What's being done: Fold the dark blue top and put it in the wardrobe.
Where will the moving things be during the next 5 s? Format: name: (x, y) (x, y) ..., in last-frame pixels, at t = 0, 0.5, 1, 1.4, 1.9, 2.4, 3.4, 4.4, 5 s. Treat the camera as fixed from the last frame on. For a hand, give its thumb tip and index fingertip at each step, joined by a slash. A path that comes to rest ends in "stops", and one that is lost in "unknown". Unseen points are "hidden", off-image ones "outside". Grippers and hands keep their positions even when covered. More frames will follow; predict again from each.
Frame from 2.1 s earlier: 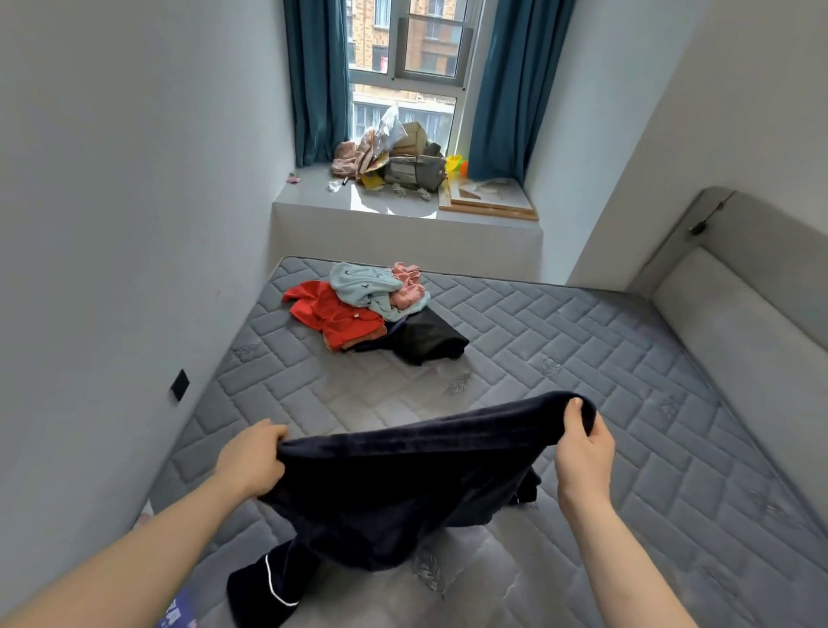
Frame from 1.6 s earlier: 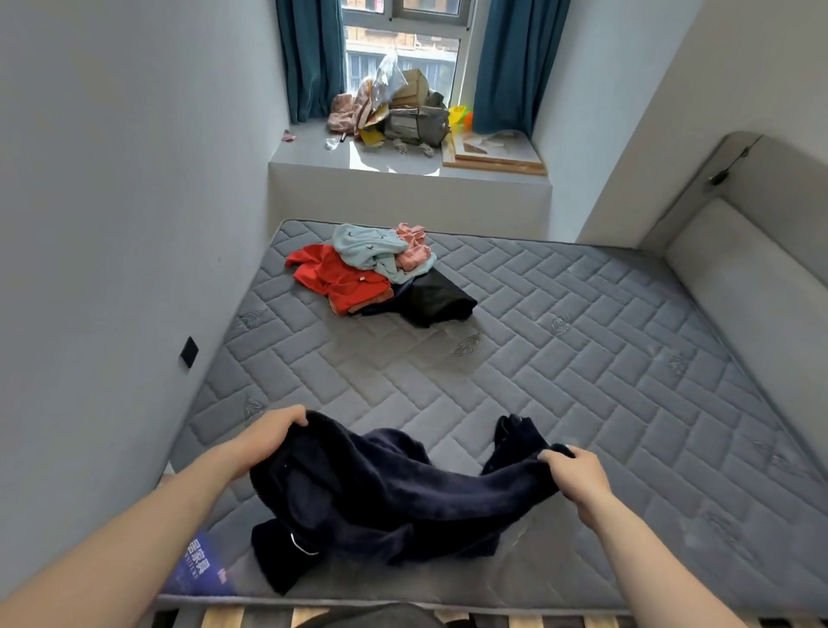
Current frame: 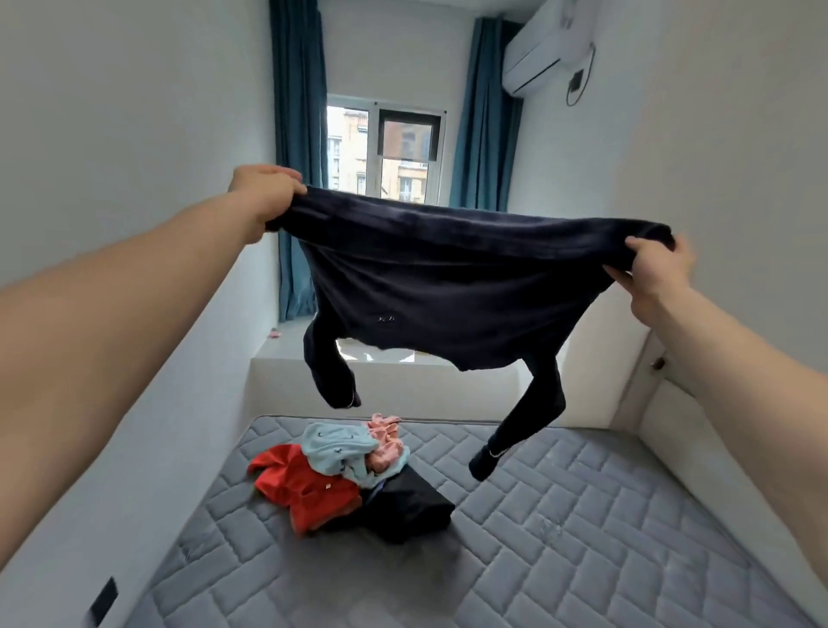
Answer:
dark blue velvet top: (446, 285) (422, 565) outside outside outside outside outside outside outside
left hand: (304, 185)/(307, 173) (277, 525)/(292, 528) outside outside outside outside outside/(273, 621) outside outside
right hand: (629, 240)/(642, 229) (578, 581)/(576, 560) outside outside outside outside outside outside outside

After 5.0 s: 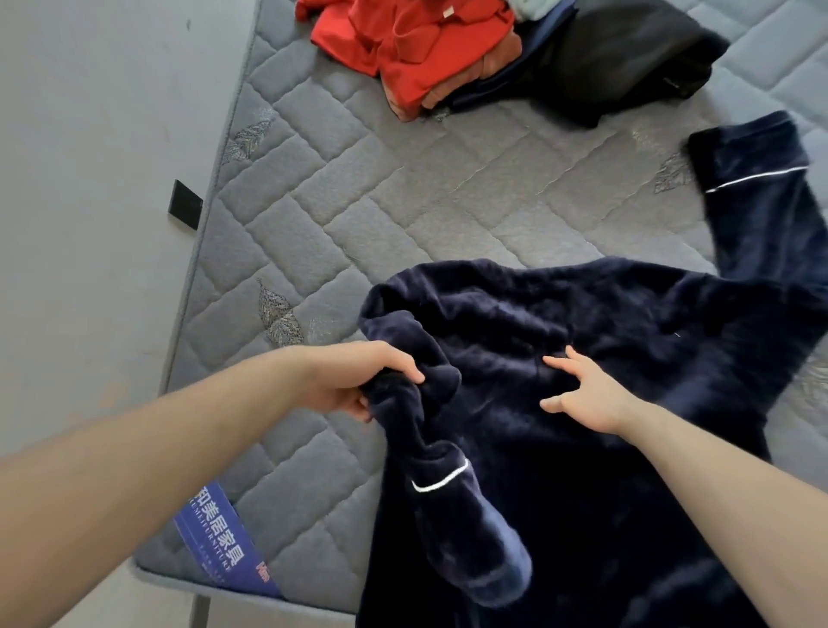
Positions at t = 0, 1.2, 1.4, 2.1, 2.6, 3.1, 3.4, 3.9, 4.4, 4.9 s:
dark blue velvet top: (563, 460) (578, 479) (569, 473) (565, 446) (605, 425) (569, 462) (569, 479) (566, 476) (567, 478) (575, 472)
left hand: (414, 387)/(410, 395) (555, 393)/(535, 364) (557, 379)/(515, 309) (586, 435)/(506, 321) (586, 433)/(509, 316) (574, 430)/(529, 316) (565, 463)/(540, 385) (505, 572)/(532, 498) (510, 582)/(540, 539) (492, 315)/(461, 296)
right hand: (541, 403)/(541, 354) (537, 572)/(539, 557) (641, 445)/(644, 436) (783, 237)/(804, 261) (724, 290)/(719, 275) (743, 444)/(708, 448) (638, 407)/(663, 367) (741, 580)/(703, 582) (658, 600)/(666, 553) (667, 326)/(706, 301)

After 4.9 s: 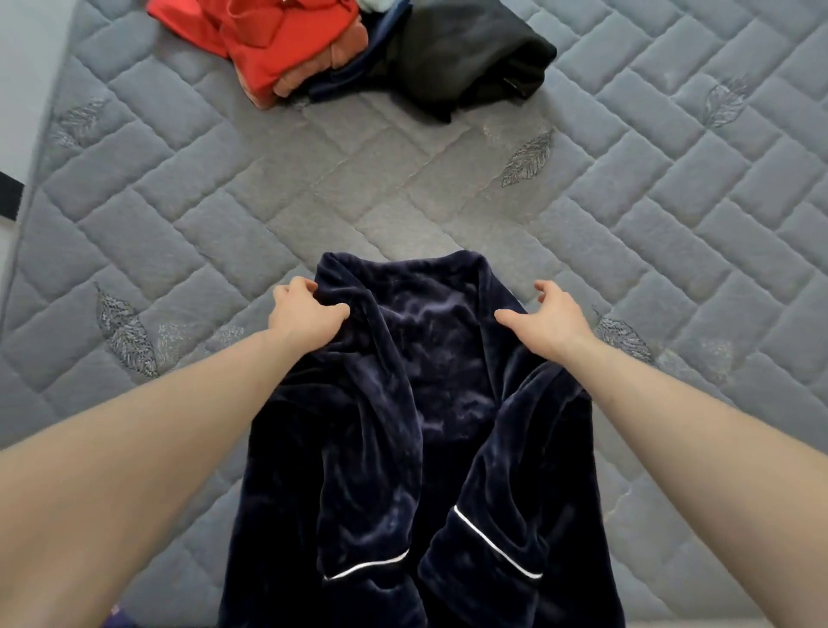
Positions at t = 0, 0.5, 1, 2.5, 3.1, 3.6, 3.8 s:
dark blue velvet top: (424, 453) (428, 422) (428, 397) (428, 452) (431, 452) (426, 465) (423, 462)
left hand: (345, 310)/(318, 292) (333, 284)/(339, 273) (322, 262)/(338, 242) (363, 423)/(306, 365) (360, 433)/(313, 363) (312, 479)/(267, 443) (277, 503)/(229, 492)
right hand: (496, 311)/(534, 286) (513, 301)/(505, 291) (566, 280)/(551, 267) (456, 429)/(513, 375) (453, 429)/(508, 373) (514, 486)/(502, 463) (544, 515)/(581, 482)

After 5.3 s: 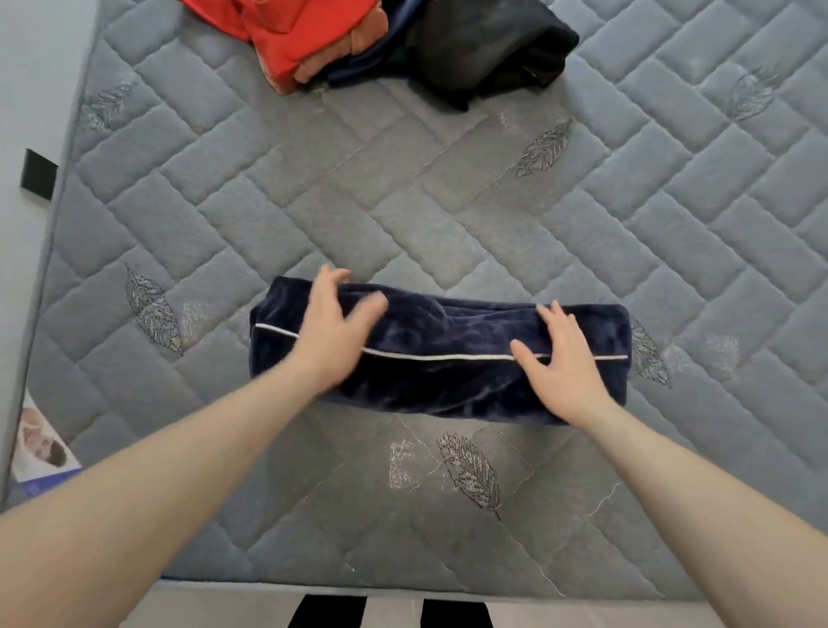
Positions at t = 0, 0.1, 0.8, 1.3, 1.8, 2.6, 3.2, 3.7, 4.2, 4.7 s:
dark blue velvet top: (442, 356) (441, 356) (434, 348) (439, 344) (442, 351) (344, 331) (323, 338) (341, 337) (332, 450) hidden
left hand: (379, 295)/(349, 273) (439, 388)/(430, 315) (468, 369)/(461, 319) (468, 364)/(461, 318) (492, 395)/(499, 352) (241, 293)/(282, 302) (278, 305)/(248, 311) (318, 319)/(269, 311) (281, 422)/(278, 363) unknown
right hand: (514, 342)/(541, 308) (516, 347)/(545, 314) (516, 335)/(533, 308) (521, 327)/(538, 299) (558, 349)/(565, 358) (287, 320)/(312, 302) (344, 311)/(387, 273) (372, 319)/(407, 318) (402, 447)/(449, 427) unknown

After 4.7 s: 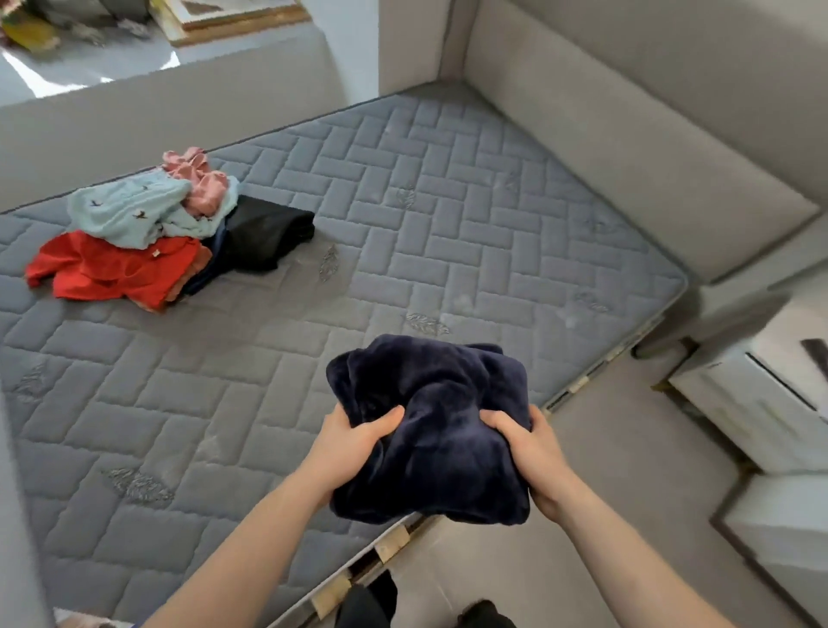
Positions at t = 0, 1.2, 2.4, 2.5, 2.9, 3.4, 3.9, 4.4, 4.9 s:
dark blue velvet top: (431, 430) outside hidden hidden hidden hidden hidden hidden hidden
left hand: (405, 402)/(383, 384) outside unknown
right hand: (484, 413)/(496, 403) outside unknown

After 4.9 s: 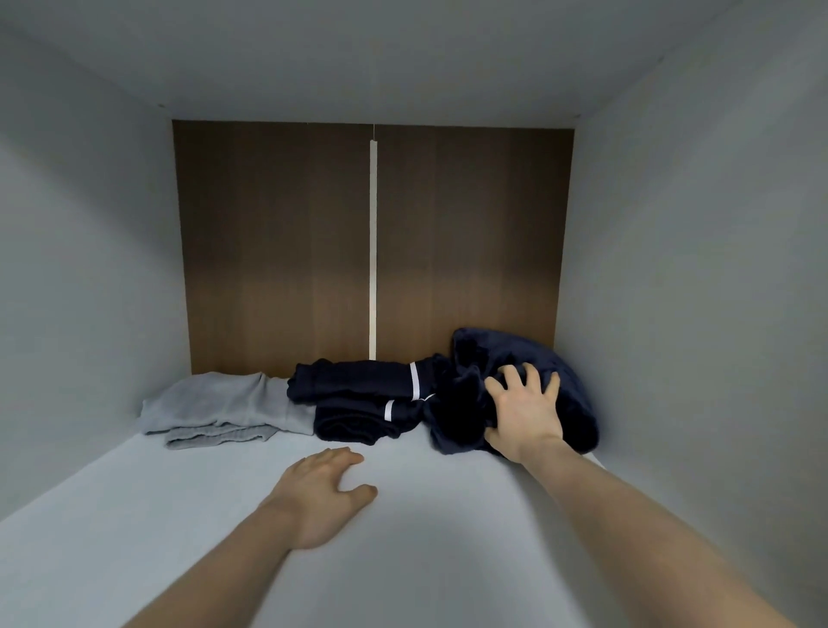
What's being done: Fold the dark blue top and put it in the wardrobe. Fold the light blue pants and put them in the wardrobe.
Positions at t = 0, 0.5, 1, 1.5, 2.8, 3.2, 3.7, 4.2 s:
left hand: (370, 481)/(360, 450) (370, 479)/(359, 451) (356, 481)/(355, 457) (323, 622)/(325, 530) unknown
right hand: (483, 428)/(488, 383) (490, 430)/(505, 355) (480, 499)/(492, 447) (449, 566)/(465, 518) unknown

